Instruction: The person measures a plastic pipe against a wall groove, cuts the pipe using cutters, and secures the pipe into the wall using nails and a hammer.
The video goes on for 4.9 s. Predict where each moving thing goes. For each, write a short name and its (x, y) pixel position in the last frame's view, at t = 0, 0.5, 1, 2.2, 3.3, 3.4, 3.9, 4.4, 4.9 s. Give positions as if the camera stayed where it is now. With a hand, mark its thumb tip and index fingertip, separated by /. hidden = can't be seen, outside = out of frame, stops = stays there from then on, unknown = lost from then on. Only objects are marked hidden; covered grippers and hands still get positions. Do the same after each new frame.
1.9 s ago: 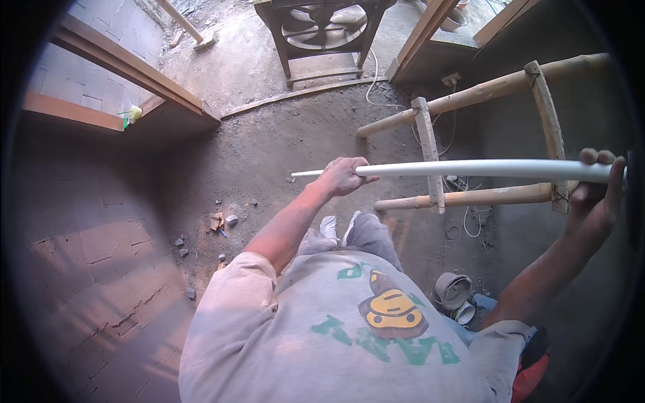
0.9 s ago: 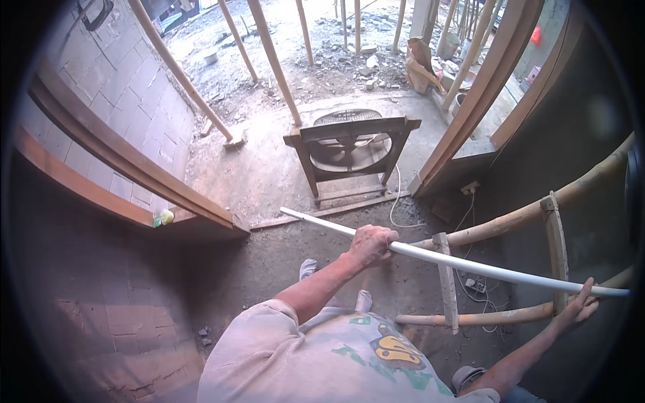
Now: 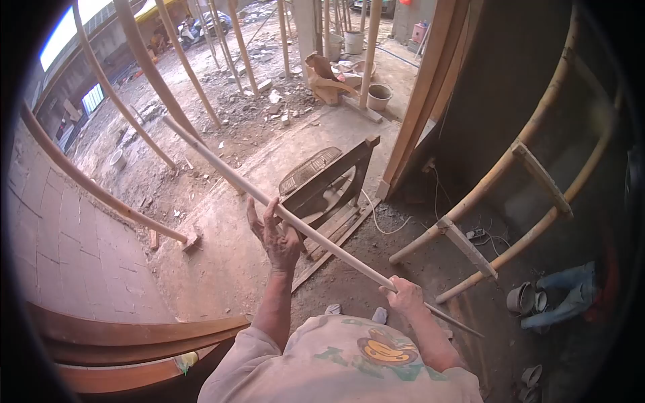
long white plastic pipe: (348, 259) (405, 308) (438, 334) (417, 321) (428, 328) (429, 329) (430, 327) (437, 300) (506, 239)
left hand: (288, 219)/(274, 201) (386, 289)/(390, 282) (411, 330)/(418, 325) (398, 328)/(407, 325) (411, 329)/(420, 328) (411, 330)/(419, 329) (411, 330)/(420, 326) (443, 271)/(446, 264) (480, 272)/(482, 241)
right hand: (383, 292)/(392, 287) (416, 339)/(423, 334) (443, 338)/(453, 337) (430, 340)/(437, 340) (428, 351)/(436, 350) (428, 351)/(437, 351) (425, 350)/(433, 351) (421, 325)/(440, 317) (463, 263)/(463, 269)

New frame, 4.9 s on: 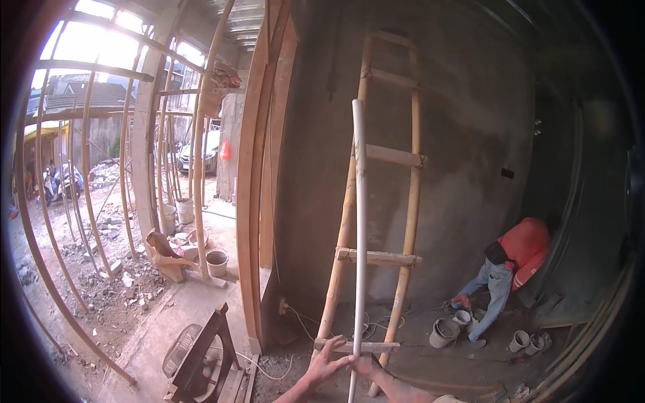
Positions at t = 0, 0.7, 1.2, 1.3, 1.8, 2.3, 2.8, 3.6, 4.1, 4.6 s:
long white plastic pipe: (359, 322) (346, 289) (372, 266) (369, 263) (329, 234) (323, 225) (330, 168) (343, 58) (338, 47) (332, 59)
left hand: (351, 356)/(340, 337) (360, 290)/(357, 298) (379, 267)/(375, 276) (374, 265)/(372, 271) (331, 238)/(336, 244) (322, 230)/(328, 236) (331, 174)/(336, 179) (344, 65)/(342, 71) (336, 57)/(333, 60) (332, 68)/(328, 69)
right hand: (342, 359)/(348, 362) (369, 314)/(370, 312) (353, 345)/(353, 346) (358, 360)/(357, 358) (379, 381)/(380, 384) (401, 243)/(404, 245) (381, 147)/(385, 150) (376, 147)/(380, 149) (369, 127)/(372, 131) (364, 131)/(367, 135)

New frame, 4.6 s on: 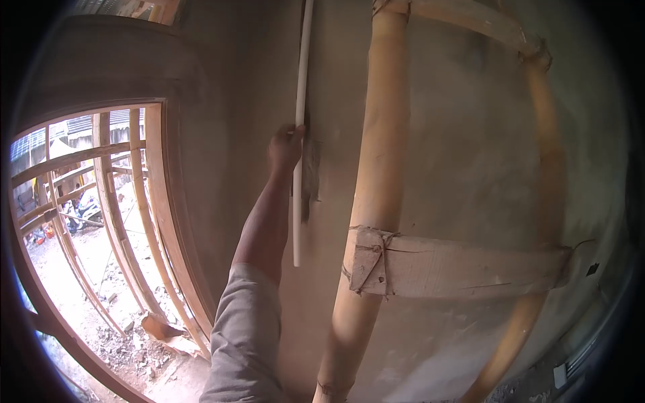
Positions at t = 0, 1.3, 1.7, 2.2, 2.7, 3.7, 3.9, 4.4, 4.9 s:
long white plastic pipe: (301, 96) (297, 89) (305, 84) (310, 86) (305, 78) (308, 69) (309, 68) (310, 63) (311, 56)
left hand: (302, 127)/(296, 128) (299, 123)/(289, 125) (308, 120)/(299, 123) (305, 140)/(302, 135) (300, 157)/(308, 162) (305, 159)/(310, 160) (305, 157)/(310, 160) (305, 151)/(311, 163) (306, 149)/(312, 163)
right hand: (367, 361)/(377, 362) (356, 353)/(364, 355) (300, 259)/(307, 255) (304, 219)/(315, 217) (304, 214)/(313, 214) (362, 336)/(365, 334) (365, 346)/(367, 341) (371, 341)/(371, 344) (368, 345)/(373, 347)

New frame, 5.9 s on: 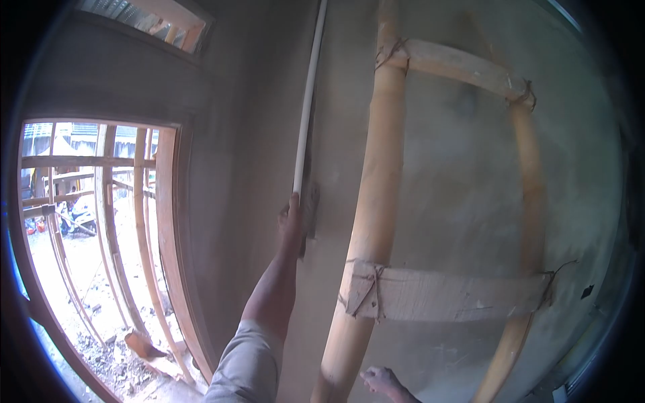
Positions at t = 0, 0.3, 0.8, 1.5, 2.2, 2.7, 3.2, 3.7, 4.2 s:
long white plastic pipe: (307, 101) (309, 101) (306, 98) (235, 203) (246, 367) outside (505, 332) (594, 82) hidden
left hand: (294, 195)/(299, 210) (298, 186)/(304, 201) (297, 167)/(305, 183) (253, 278)/(251, 285) (257, 386)/(252, 375) outside outside outside/(319, 388) outside
right hand: (362, 374)/(367, 380) (368, 374)/(372, 380) (362, 376)/(367, 383) (379, 399)/outside outside outside/(546, 395) unknown

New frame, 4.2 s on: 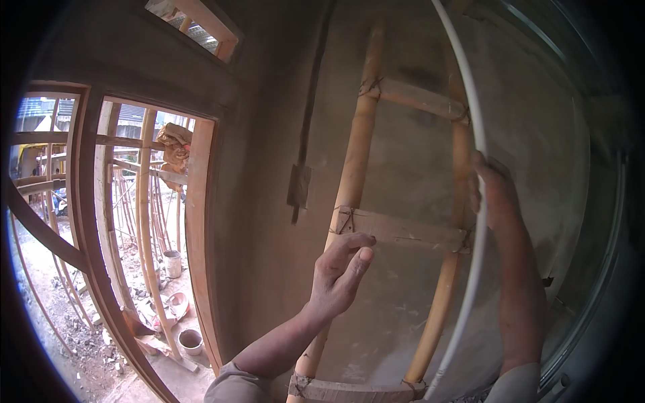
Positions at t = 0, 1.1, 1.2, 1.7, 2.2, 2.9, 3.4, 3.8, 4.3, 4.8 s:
long white plastic pipe: (482, 166) (292, 161) (298, 138) (310, 119) (312, 108) stops
left hand: (369, 251)/(370, 240) (284, 205)/(287, 211) (289, 195)/(291, 201) (297, 176)/(297, 180) (298, 171)/(297, 178) (298, 173)/(300, 178) (300, 173)/(301, 174) (299, 173)/(300, 174) (299, 173)/(301, 177) (295, 170)/(296, 173)
right hand: (475, 151)/(472, 170) (361, 192)/(374, 195) (371, 218)/(381, 216) stops

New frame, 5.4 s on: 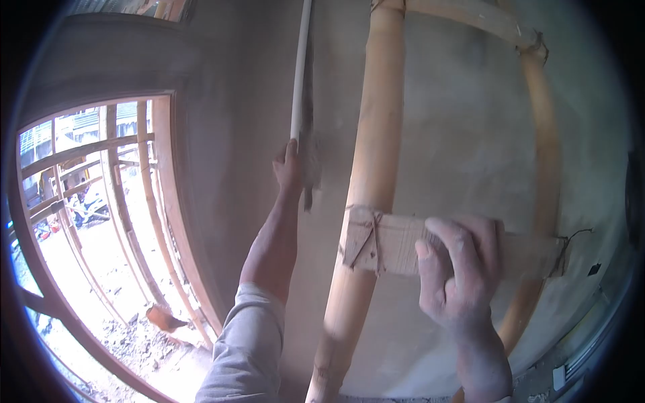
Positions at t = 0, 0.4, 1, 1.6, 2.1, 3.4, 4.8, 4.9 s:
long white plastic pipe: (300, 65) (241, 247) outside outside outside hidden hidden hidden
left hand: (292, 142)/(298, 145) (234, 261)/(247, 260) outside outside outside unknown
right hand: (427, 242)/(436, 228) (428, 288)/(431, 265) outside outside outside unknown

